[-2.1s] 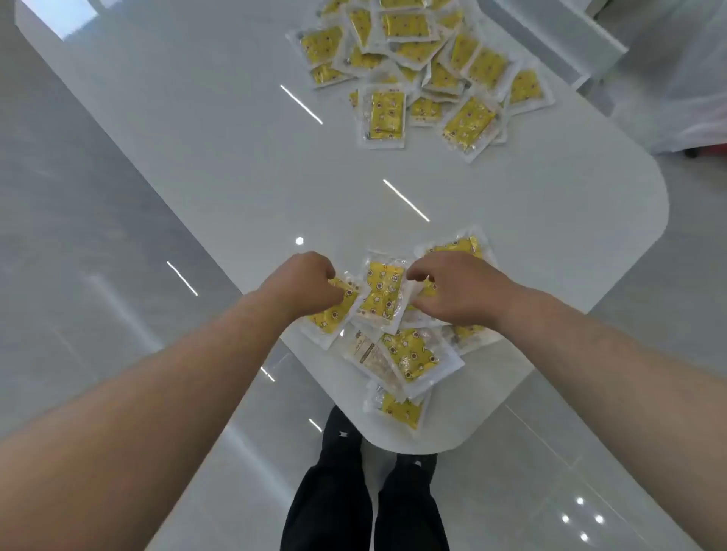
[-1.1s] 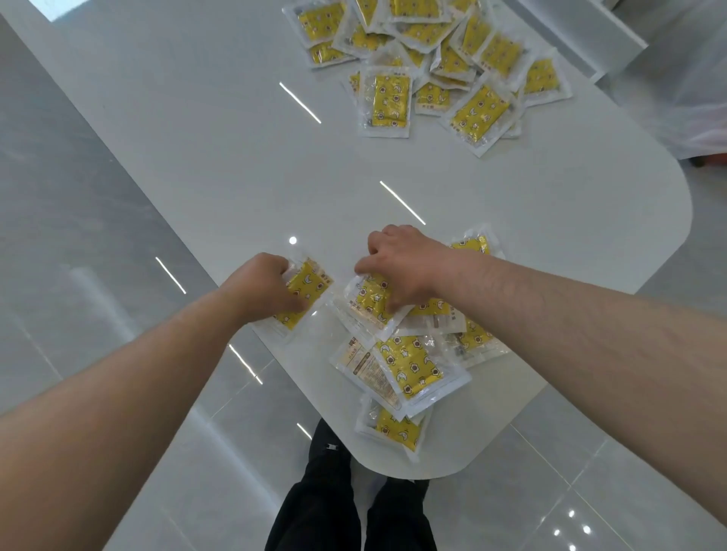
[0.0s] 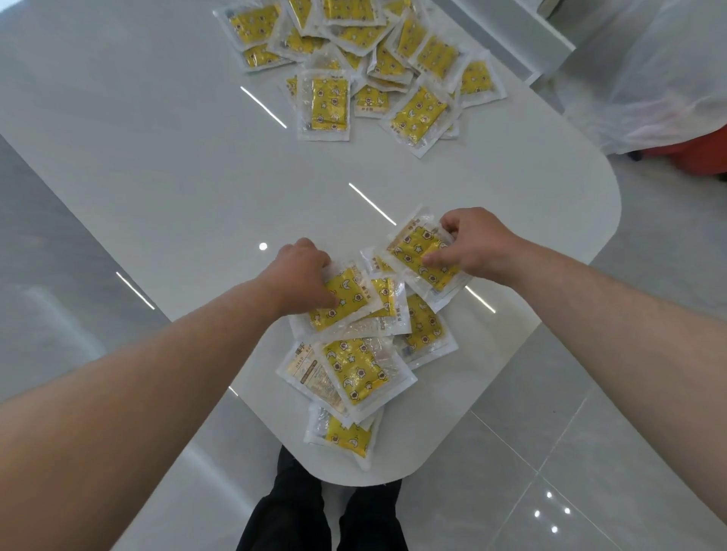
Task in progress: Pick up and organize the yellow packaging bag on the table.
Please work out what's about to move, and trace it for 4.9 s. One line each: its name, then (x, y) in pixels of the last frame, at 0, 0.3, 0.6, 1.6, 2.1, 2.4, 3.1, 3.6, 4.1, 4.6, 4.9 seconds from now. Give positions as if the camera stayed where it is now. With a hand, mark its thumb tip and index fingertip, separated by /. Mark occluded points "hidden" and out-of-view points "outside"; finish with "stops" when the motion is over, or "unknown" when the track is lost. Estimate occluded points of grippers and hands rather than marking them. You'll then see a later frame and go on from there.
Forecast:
stack of yellow packets: (341, 300) (339, 300) (303, 284) (270, 284) (271, 279) (265, 265) (271, 189) (531, 107) outside outside outside
stack of yellow packets: (424, 256) (428, 253) (397, 271) (360, 298) (354, 290) (374, 266) (467, 205) outside outside outside outside
left hand: (340, 299)/(327, 274) (340, 300)/(332, 267) (304, 292)/(299, 273) (269, 287)/(255, 250) (266, 269)/(259, 261) (259, 257)/(257, 245) (255, 176)/(255, 153) (517, 88)/(515, 70) outside outside outside
right hand: (420, 264)/(449, 248) (427, 261)/(453, 246) (395, 279)/(414, 265) (368, 289)/(356, 274) (359, 290)/(374, 271) (364, 256)/(381, 247) (459, 187)/(463, 176) outside outside outside outside

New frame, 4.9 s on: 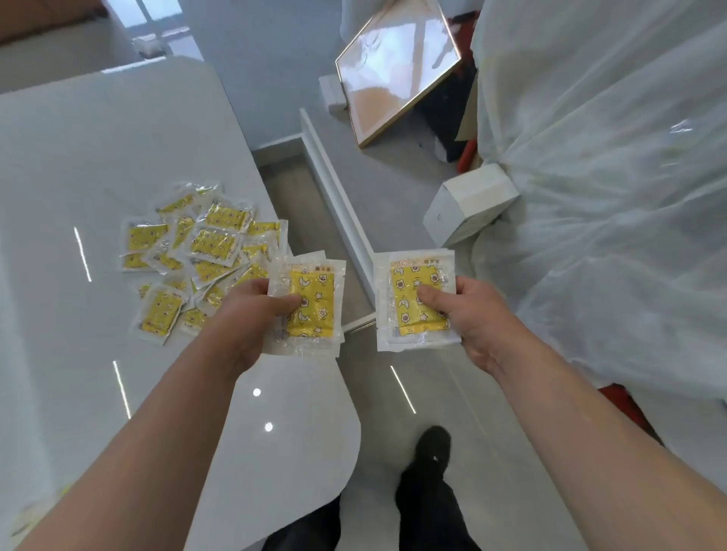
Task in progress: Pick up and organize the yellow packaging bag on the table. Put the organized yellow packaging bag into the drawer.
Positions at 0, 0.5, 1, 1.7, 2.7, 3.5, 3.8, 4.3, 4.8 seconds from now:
stack of yellow packets: (309, 304) (397, 226) (378, 164) (292, 146) (332, 260) (327, 292) (326, 308) (329, 310) (328, 304)
stack of yellow packets: (417, 300) (490, 179) (458, 106) (335, 71) (315, 219) (311, 245) (312, 247) (316, 261) (315, 271)
left hand: (304, 303)/(297, 290) (391, 225)/(384, 217) (371, 165)/(368, 162) (288, 149)/(283, 146) (328, 264)/(322, 263) (322, 280)/(317, 308) (323, 309)/(319, 321) (330, 319)/(317, 336) (332, 312)/(324, 313)
right hand: (413, 291)/(416, 287) (478, 178)/(476, 176) (449, 106)/(446, 107) (339, 71)/(329, 73) (313, 213)/(312, 218) (310, 239)/(307, 245) (310, 243)/(307, 247) (313, 257)/(310, 261) (312, 269)/(309, 273)

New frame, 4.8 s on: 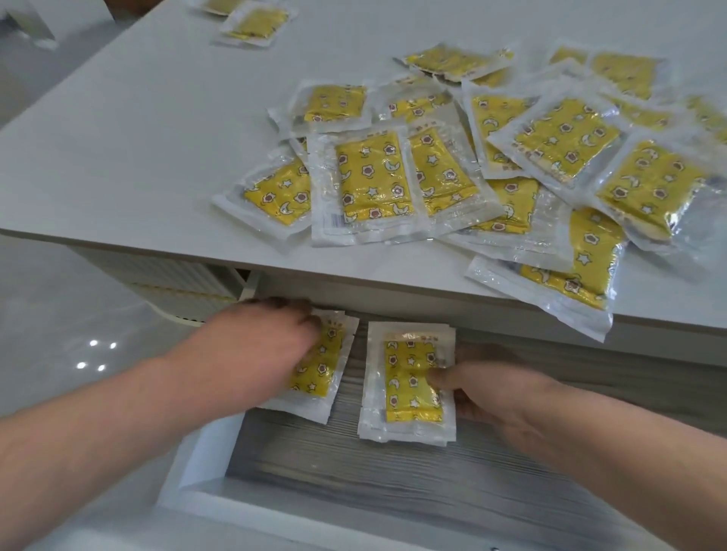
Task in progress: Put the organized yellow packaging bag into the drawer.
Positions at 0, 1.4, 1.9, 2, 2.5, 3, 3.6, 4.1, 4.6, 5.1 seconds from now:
stack of yellow packets: (316, 361) (307, 355) (311, 356) (311, 356) (312, 355) (313, 356) (302, 334) stops
stack of yellow packets: (410, 382) (366, 361) (363, 363) (365, 363) (364, 363) (365, 364) (370, 361) stops
left hand: (290, 354)/(301, 340) (284, 402)/(286, 342) (281, 421)/(295, 334) (269, 413)/(291, 336) (277, 410)/(287, 341) (286, 394)/(285, 341) (293, 393)/(321, 326) (412, 418)/(413, 366) (419, 373)/(414, 374) (312, 159)/(340, 163)
right hand: (423, 381)/(418, 370) (367, 391)/(382, 360) (363, 421)/(364, 364) (367, 426)/(365, 373) (355, 419)/(366, 371) (364, 399)/(368, 364) (394, 426)/(379, 378) (450, 415)/(427, 391) (455, 400)/(453, 389) (523, 218)/(462, 210)

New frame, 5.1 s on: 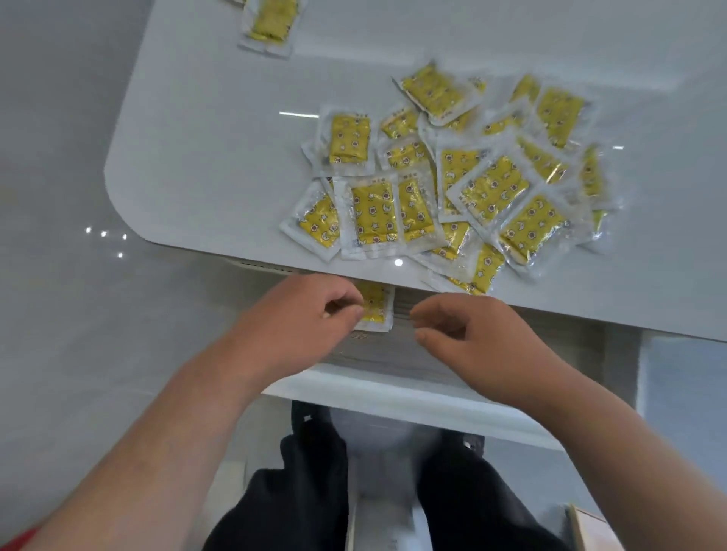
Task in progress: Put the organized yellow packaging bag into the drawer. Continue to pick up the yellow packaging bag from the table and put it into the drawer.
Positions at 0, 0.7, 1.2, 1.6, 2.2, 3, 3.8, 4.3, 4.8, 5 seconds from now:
stack of yellow packets: (274, 19) (274, 19) (274, 19) (274, 19) (274, 19) (274, 19) (277, 12) (284, 29) outside (229, 2)
left hand: (361, 307)/(370, 317) (71, 265)/(103, 281) unknown
right hand: (412, 331)/(403, 314) (451, 299)/(404, 293) unknown

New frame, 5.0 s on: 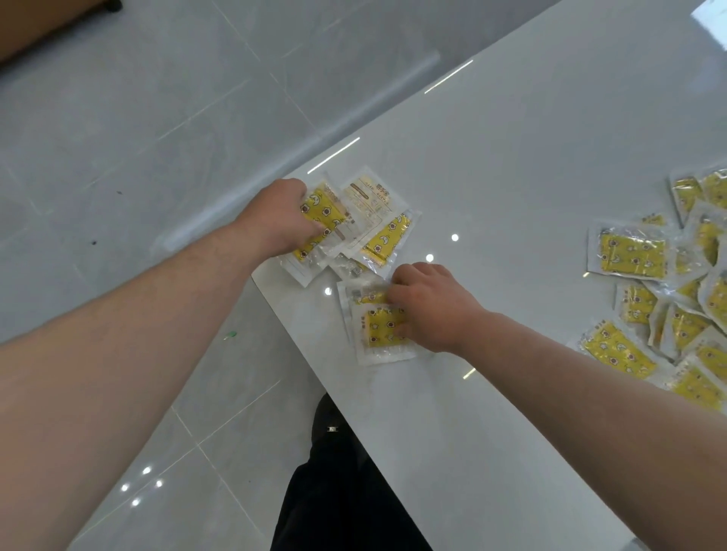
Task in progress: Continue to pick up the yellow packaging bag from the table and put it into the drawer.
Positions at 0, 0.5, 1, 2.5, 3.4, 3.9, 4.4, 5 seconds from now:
stack of yellow packets: (320, 216) (354, 202) (368, 202) (379, 293) outside outside hidden hidden
stack of yellow packets: (384, 326) (407, 336) (431, 338) (497, 351) outside outside hidden hidden
left hand: (322, 226)/(301, 216) (356, 212)/(337, 203) (370, 214)/(354, 197) (373, 283)/(380, 286) outside outside unknown
right hand: (389, 326)/(382, 296) (413, 338)/(420, 315) (433, 342)/(454, 325) (512, 361)/(505, 350) outside unknown

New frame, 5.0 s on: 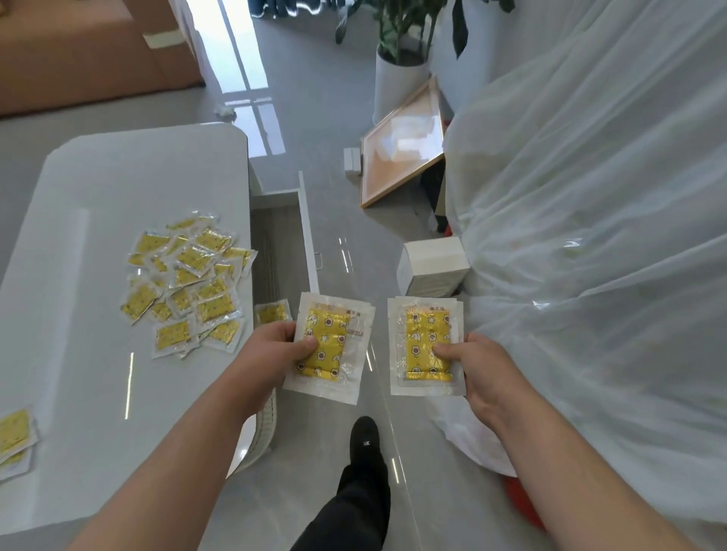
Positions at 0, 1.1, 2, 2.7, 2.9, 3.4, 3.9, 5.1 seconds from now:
stack of yellow packets: (327, 344) (357, 182) (252, 159) (245, 209) (260, 228) (281, 273) (274, 295) (275, 286)
stack of yellow packets: (427, 345) (429, 164) (310, 127) (264, 168) (266, 191) (278, 242) (270, 262) (275, 264)
left hand: (316, 340)/(322, 335) (348, 182)/(352, 181) (243, 161)/(248, 159) (243, 215)/(241, 211) (260, 233)/(258, 232) (279, 275)/(277, 276) (269, 294)/(261, 309) (286, 283)/(265, 285)
right hand: (431, 352)/(429, 338) (434, 166)/(429, 157) (313, 125)/(307, 125) (269, 164)/(260, 167) (271, 188)/(265, 189) (280, 238)/(278, 240) (274, 258)/(268, 262) (283, 263)/(265, 270)

